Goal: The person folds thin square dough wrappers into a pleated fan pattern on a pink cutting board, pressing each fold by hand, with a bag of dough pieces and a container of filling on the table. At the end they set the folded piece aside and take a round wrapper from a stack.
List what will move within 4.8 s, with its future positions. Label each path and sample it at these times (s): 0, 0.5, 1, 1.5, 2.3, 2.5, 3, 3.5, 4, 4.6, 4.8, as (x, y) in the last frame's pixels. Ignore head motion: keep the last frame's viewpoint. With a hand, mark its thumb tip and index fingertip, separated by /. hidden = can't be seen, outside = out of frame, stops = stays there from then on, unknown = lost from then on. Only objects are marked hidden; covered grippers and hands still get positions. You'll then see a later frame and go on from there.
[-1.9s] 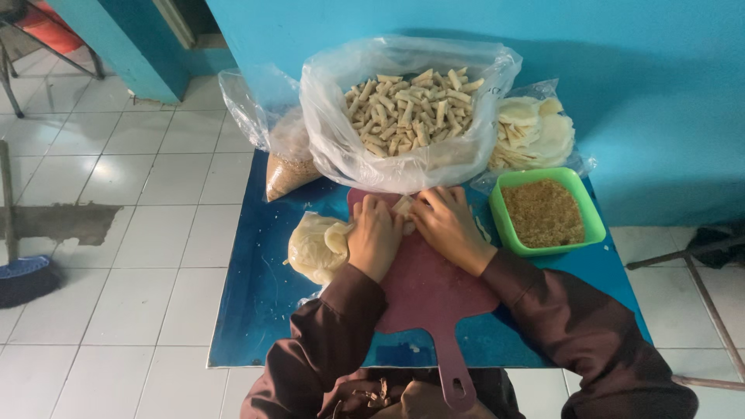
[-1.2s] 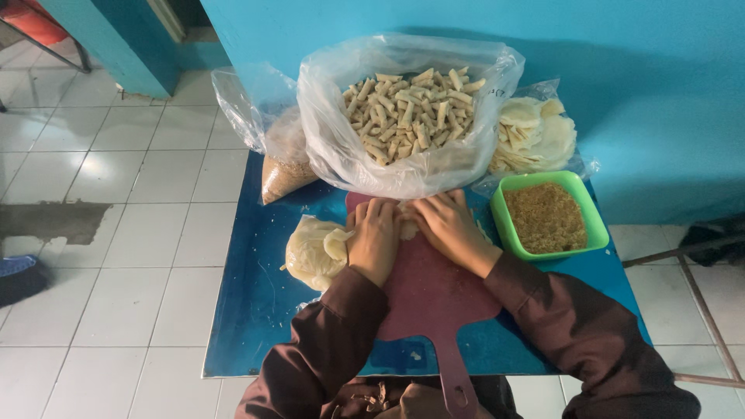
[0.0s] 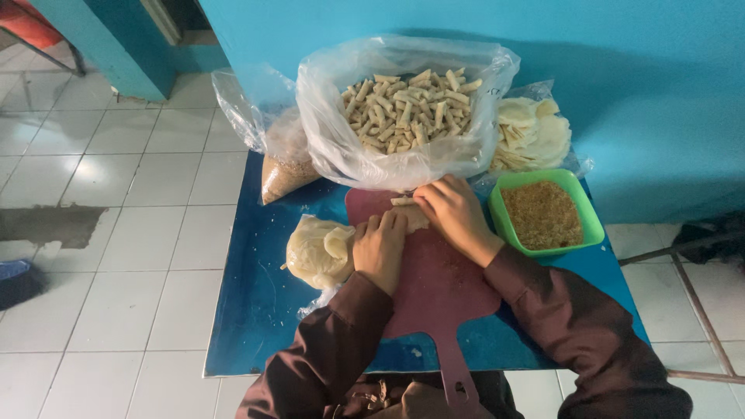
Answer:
small rolled dough wrapper: (404, 201) (426, 204) hidden hidden hidden hidden hidden hidden hidden hidden hidden
small folded dough wrapper: (413, 219) (410, 216) (415, 239) (420, 262) (408, 268) (411, 268) (412, 267) (419, 269) (415, 268) stops
left hand: (399, 233)/(401, 225) (401, 236)/(402, 227) (403, 254)/(403, 247) (409, 288)/(418, 270) (394, 281)/(387, 275) (399, 273)/(391, 271) (404, 273)/(396, 268) (410, 288)/(414, 277) (412, 282)/(407, 275) (402, 289)/(404, 279) (412, 278)/(403, 271)
right hand: (416, 203)/(416, 197) (427, 217)/(432, 208) (497, 146)/(494, 115) (516, 224)/(512, 217) (412, 274)/(413, 265) (421, 282)/(410, 268) (418, 274)/(421, 261) (438, 276)/(441, 267) (426, 281)/(425, 272) (422, 299)/(419, 276) (422, 280)/(418, 271)

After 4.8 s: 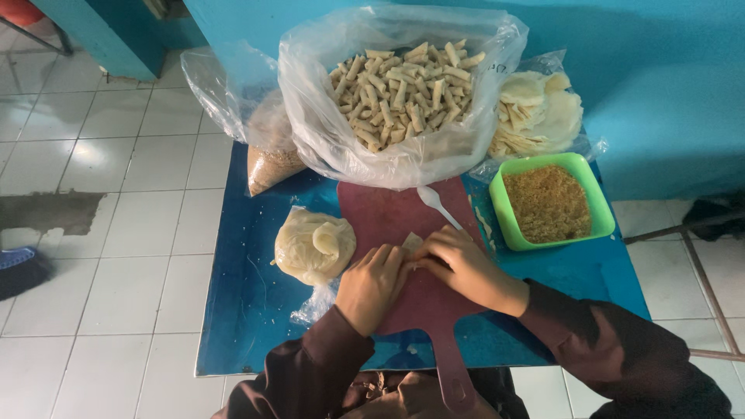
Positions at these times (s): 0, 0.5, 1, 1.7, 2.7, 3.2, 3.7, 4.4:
small folded dough wrapper: (412, 250) (413, 249) (413, 247) (413, 244) (409, 233) (438, 227) hidden hidden
left hand: (411, 266)/(402, 259) (402, 273)/(408, 261) (406, 260)/(404, 248) (409, 257)/(408, 236) (405, 252)/(404, 215) (394, 262)/(395, 213) (393, 273)/(398, 226) (412, 277)/(423, 243)
right hand: (421, 267)/(418, 258) (424, 270)/(419, 258) (422, 262)/(423, 254) (421, 260)/(420, 249) (430, 249)/(416, 225) (440, 216)/(442, 210) (522, 124)/(500, 67) (496, 103)/(471, 67)

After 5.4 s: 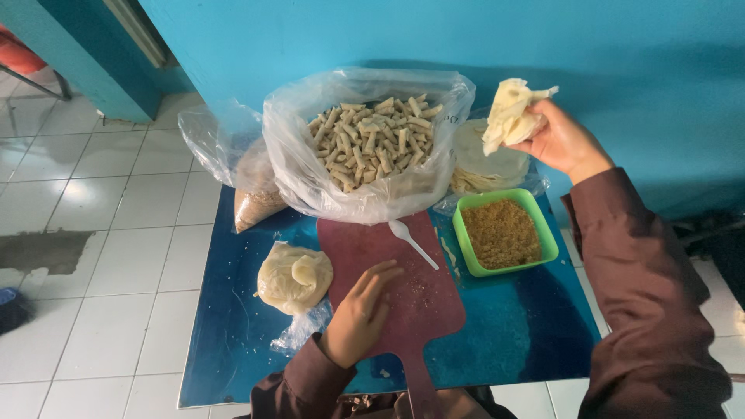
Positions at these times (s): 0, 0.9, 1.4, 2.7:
bunch of cut dough wrappers: (511, 114) (381, 275) (382, 274) (362, 244)
single thin dough wrapper: hidden (487, 132) (466, 170) hidden
left hand: (383, 302)/(399, 273) (389, 273)/(386, 258) (381, 271)/(380, 244) (473, 191)/(488, 165)
right hand: (519, 89)/(493, 84) (473, 121)/(471, 112) (461, 150)/(457, 147) (510, 135)/(509, 124)

